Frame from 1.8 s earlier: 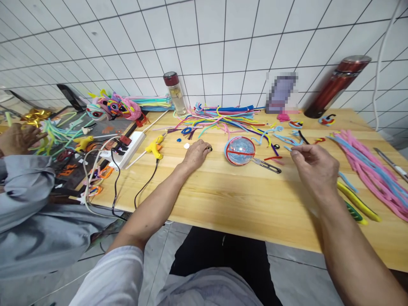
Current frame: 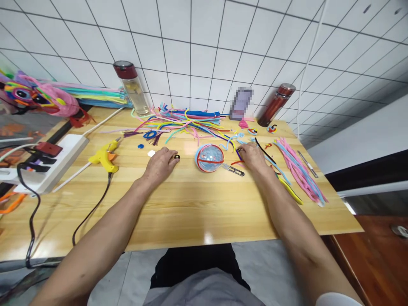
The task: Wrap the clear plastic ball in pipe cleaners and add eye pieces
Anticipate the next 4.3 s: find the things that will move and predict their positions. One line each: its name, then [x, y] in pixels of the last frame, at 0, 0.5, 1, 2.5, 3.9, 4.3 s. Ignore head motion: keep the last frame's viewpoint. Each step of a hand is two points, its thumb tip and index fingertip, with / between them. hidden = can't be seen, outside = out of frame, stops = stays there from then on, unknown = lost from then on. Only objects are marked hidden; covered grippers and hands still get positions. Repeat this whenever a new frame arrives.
black round eye piece: hidden [243, 170] [204, 187] [181, 144] stops
left hand: [177, 159]/[178, 155] [193, 172]/[196, 162] [199, 200]/[203, 190] [166, 158]/[169, 153] [177, 150]/[180, 154] [176, 152]/[177, 156]
right hand: [242, 151]/[238, 150] [248, 175]/[248, 181] [204, 192]/[205, 199] [218, 201]/[218, 201] [273, 148]/[264, 147] [260, 156]/[252, 153]

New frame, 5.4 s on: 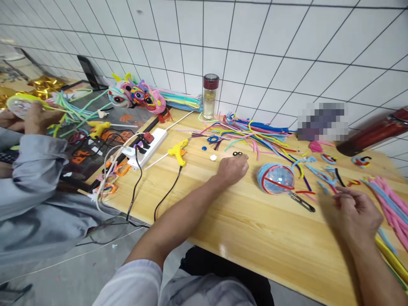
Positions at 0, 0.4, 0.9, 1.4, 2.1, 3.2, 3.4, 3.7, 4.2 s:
blue round eye piece: [204, 148] [210, 151] [219, 156] [227, 160] [226, 158] [230, 155] stops
left hand: [242, 160]/[243, 158] [206, 146]/[203, 143] [202, 148]/[204, 147] [223, 157]/[225, 158] [227, 157]/[226, 157] [231, 155]/[227, 154] [230, 152]/[228, 151] [227, 152]/[227, 154] [234, 162]/[235, 164]

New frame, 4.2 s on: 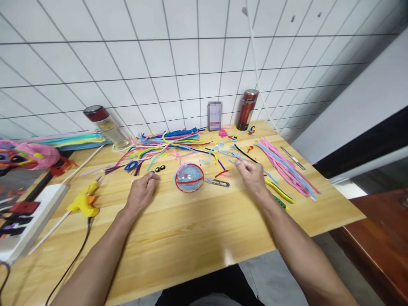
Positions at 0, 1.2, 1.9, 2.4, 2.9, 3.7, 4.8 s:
left hand: [153, 179]/[159, 180] [157, 181]/[162, 181] [163, 182]/[169, 183] [169, 184]/[173, 184] [168, 184]/[173, 183] [167, 184]/[172, 183] [164, 184]/[170, 185]
right hand: [237, 161]/[249, 174] [236, 174]/[243, 190] [246, 161]/[247, 174] unknown

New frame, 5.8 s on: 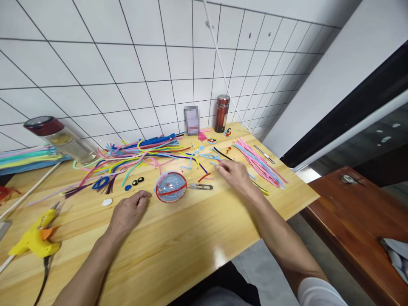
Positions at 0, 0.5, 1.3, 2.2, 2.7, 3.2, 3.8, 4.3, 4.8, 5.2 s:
right hand: [218, 165]/[222, 171] [250, 161]/[251, 160] [269, 157]/[267, 156] [248, 190]/[248, 181] [220, 162]/[219, 160] [216, 147]/[214, 145] [202, 155]/[201, 157] [210, 148]/[209, 148] [163, 154]/[157, 140] [161, 138]/[157, 135]

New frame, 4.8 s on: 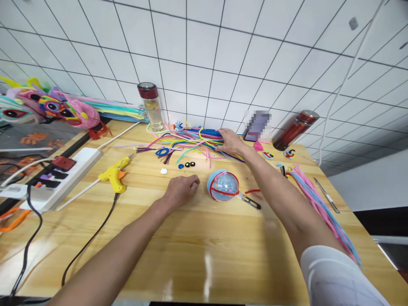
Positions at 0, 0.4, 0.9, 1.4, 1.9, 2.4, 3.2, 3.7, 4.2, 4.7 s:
bundle of multicolored pipe cleaners: [201, 139] [202, 133] [200, 122] [200, 142] stops
left hand: [193, 183]/[197, 184] [193, 182]/[197, 183] [193, 182]/[197, 182] [193, 182]/[198, 183] [193, 182]/[197, 182] [193, 181]/[198, 181] [184, 166]/[190, 163] [191, 148]/[193, 145] [195, 129]/[193, 128] [198, 115]/[193, 118]
right hand: [216, 148]/[216, 132] [221, 133]/[218, 129] [217, 123]/[218, 117] [220, 141]/[218, 133] [229, 146]/[227, 146] [232, 148]/[229, 148] [259, 180]/[255, 179] [268, 187]/[261, 188] [271, 185]/[264, 183] [263, 188]/[256, 188]

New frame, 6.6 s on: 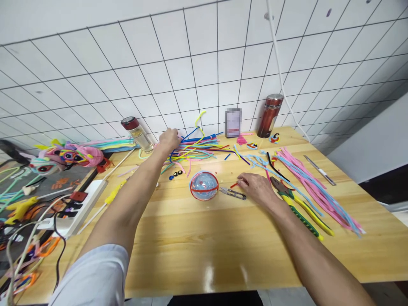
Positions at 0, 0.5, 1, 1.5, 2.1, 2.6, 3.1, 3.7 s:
bundle of multicolored pipe cleaners: [191, 148] [191, 148] [191, 148] [189, 149] [183, 134] [185, 144] [187, 150] [187, 150]
single dark blue pipe cleaner: [190, 133] [182, 142] [173, 151] hidden hidden hidden hidden hidden
left hand: [182, 139]/[179, 137] [198, 137]/[200, 138] [178, 130]/[177, 131] [191, 150]/[193, 140] [177, 132]/[183, 128] [184, 143]/[188, 135] unknown
right hand: [240, 181]/[238, 181] [241, 181]/[238, 182] [245, 173]/[241, 172] [243, 174]/[241, 174] [241, 176]/[239, 175] [240, 177]/[239, 176] [239, 177]/[237, 177] [237, 179]/[234, 178]

